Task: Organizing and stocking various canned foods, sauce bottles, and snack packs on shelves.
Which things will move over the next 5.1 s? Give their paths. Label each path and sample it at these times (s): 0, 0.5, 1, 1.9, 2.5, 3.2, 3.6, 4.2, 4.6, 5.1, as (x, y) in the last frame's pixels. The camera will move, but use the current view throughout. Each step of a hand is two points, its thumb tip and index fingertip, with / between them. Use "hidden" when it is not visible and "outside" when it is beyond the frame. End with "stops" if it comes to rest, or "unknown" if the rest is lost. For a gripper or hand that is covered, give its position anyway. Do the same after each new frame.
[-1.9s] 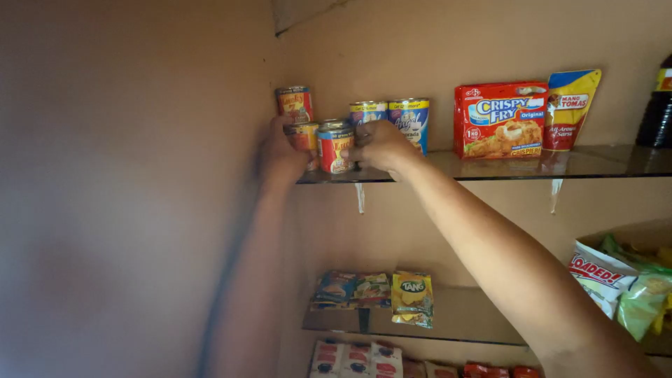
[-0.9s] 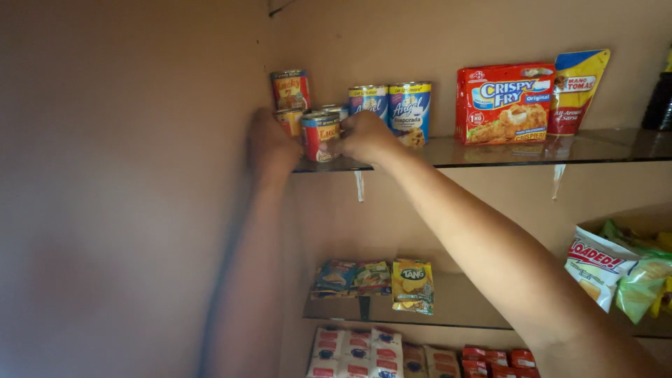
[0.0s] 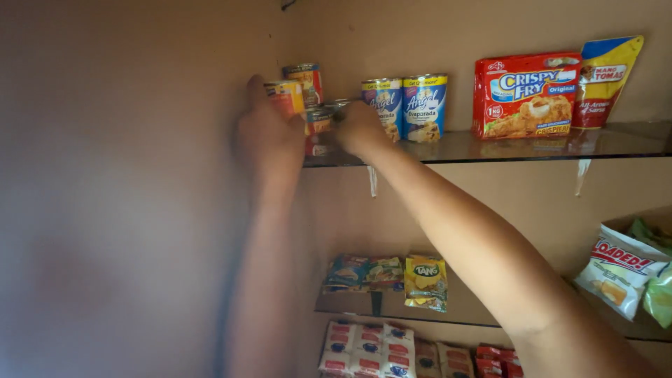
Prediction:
red Lucky 7 can: (318, 130) (315, 129) (311, 127) (308, 130) (299, 131) (263, 115) hidden hidden hidden hidden
orange and yellow labeled can: (286, 105) (333, 102) (338, 126) (333, 127) (332, 128) (332, 128) hidden hidden hidden hidden
left hand: (292, 120)/(255, 76) (339, 112)/(315, 78) (313, 134)/(294, 88) (301, 132)/(296, 108) (314, 144)/(293, 124) (343, 123)/(347, 122) outside outside outside outside
right hand: (315, 143)/(338, 129) (345, 110)/(338, 109) (331, 127)/(344, 120) (335, 140)/(347, 124) (361, 137)/(375, 128) (581, 115)/(577, 101) outside outside outside outside

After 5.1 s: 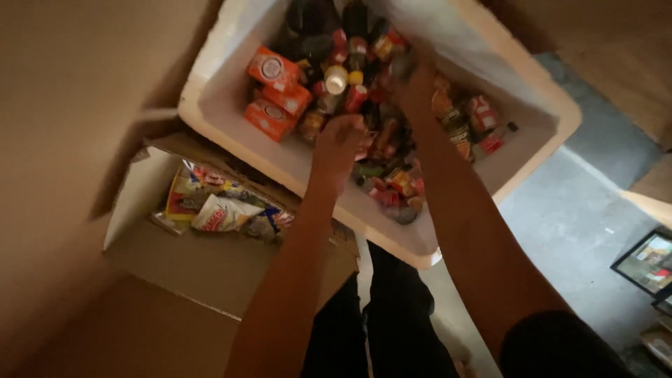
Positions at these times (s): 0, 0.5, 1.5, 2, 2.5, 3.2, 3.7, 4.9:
red Lucky 7 can: (400, 71) outside hidden hidden hidden hidden hidden hidden
left hand: (359, 126)/(362, 121) outside/(421, 299) unknown
right hand: (391, 74)/(413, 43) outside/(455, 370) unknown

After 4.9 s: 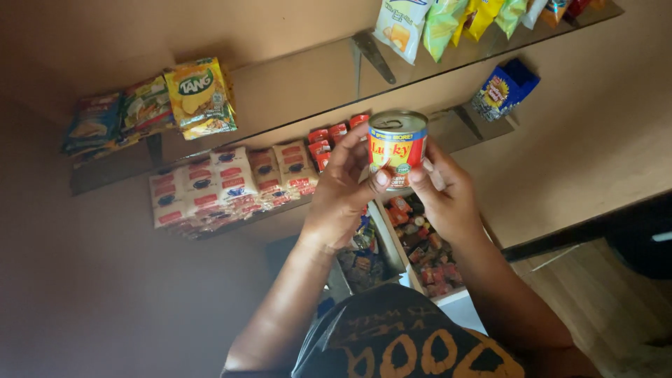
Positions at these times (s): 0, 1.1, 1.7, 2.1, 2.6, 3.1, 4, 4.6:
red Lucky 7 can: (397, 149) (409, 168) (414, 177) (408, 169) (405, 169) (415, 181) stops
left hand: (390, 176)/(371, 125) (382, 183)/(384, 146) (389, 195)/(390, 147) (392, 191)/(393, 157) (398, 193)/(380, 160) (398, 198)/(398, 166) (398, 210)/(395, 162) (399, 206)/(392, 149)
right hand: (415, 170)/(410, 134) (406, 207)/(418, 130) (415, 217)/(423, 133) (446, 174)/(410, 133) (428, 169)/(409, 159) (449, 171)/(417, 165) (440, 198)/(430, 155) (442, 182)/(432, 158)

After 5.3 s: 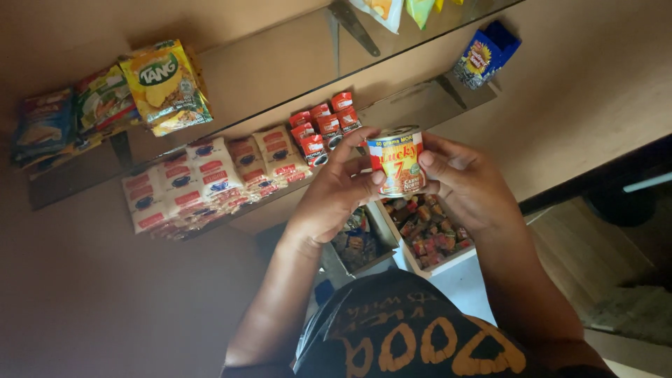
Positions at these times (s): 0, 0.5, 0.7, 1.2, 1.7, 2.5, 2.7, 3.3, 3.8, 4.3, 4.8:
red Lucky 7 can: (397, 162) (388, 148) (386, 148) (387, 152) (391, 155) (393, 154) (397, 144) (351, 158) (363, 173) (357, 187) (362, 172)
left hand: (382, 179)/(376, 130) (367, 159)/(362, 120) (366, 164)/(358, 117) (367, 173)/(358, 116) (374, 195)/(364, 117) (377, 188)/(363, 124) (374, 177)/(368, 117) (370, 176)/(344, 118) (341, 164)/(353, 122) (379, 189)/(368, 155) (347, 171)/(351, 141)
right hand: (428, 156)/(410, 138) (418, 160)/(400, 132) (414, 160)/(396, 133) (413, 167)/(393, 132) (418, 172)/(397, 137) (410, 176)/(405, 131) (405, 169)/(404, 111) (360, 183)/(366, 120) (371, 194)/(383, 131) (359, 218)/(379, 166) (352, 195)/(375, 147)

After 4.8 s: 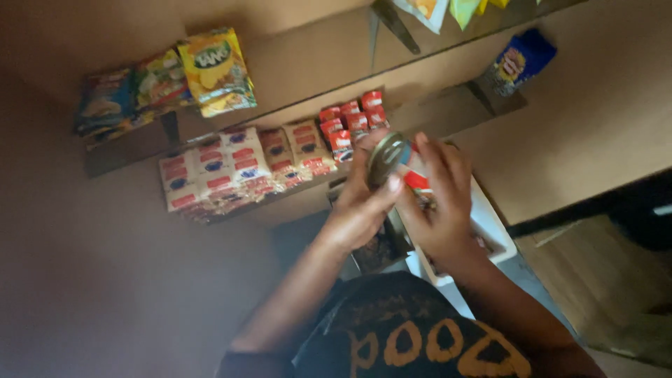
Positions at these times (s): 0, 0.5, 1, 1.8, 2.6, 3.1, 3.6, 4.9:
red Lucky 7 can: (399, 168) (366, 172) (360, 155) hidden outside outside outside hidden
left hand: (385, 166)/(389, 138) (336, 144)/(384, 158) (338, 130)/(368, 133) unknown
right hand: (388, 189)/(416, 144) (419, 173)/(418, 159) (380, 189)/(377, 172) unknown

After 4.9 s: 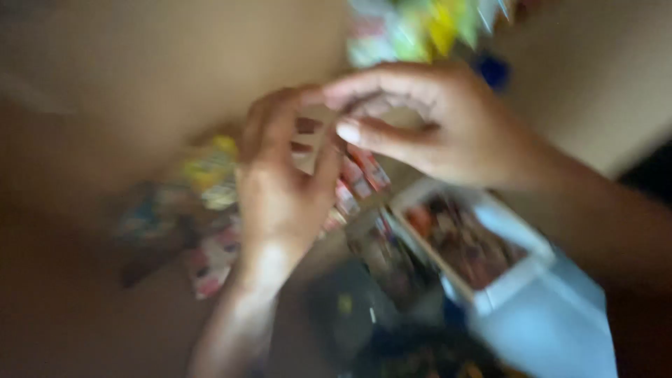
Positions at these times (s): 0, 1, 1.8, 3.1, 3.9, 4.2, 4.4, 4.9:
dark soy sauce bottle with red cap: hidden (476, 217) (459, 248) (475, 176) (413, 185) (407, 182) (419, 185) (417, 179)
left hand: (334, 130)/(320, 93) (458, 246)/(458, 241) (447, 251)/(445, 248) (444, 170)/(463, 171) (380, 180)/(409, 169) (375, 181)/(399, 165) (401, 189)/(398, 162) (434, 211)/(384, 161)
right hand: (351, 133)/(335, 95) (501, 254)/(498, 251) (448, 257)/(466, 253) (497, 207)/(485, 144) (428, 199)/(428, 153) (414, 237)/(418, 155) (420, 193)/(415, 163) (442, 144)/(409, 148)

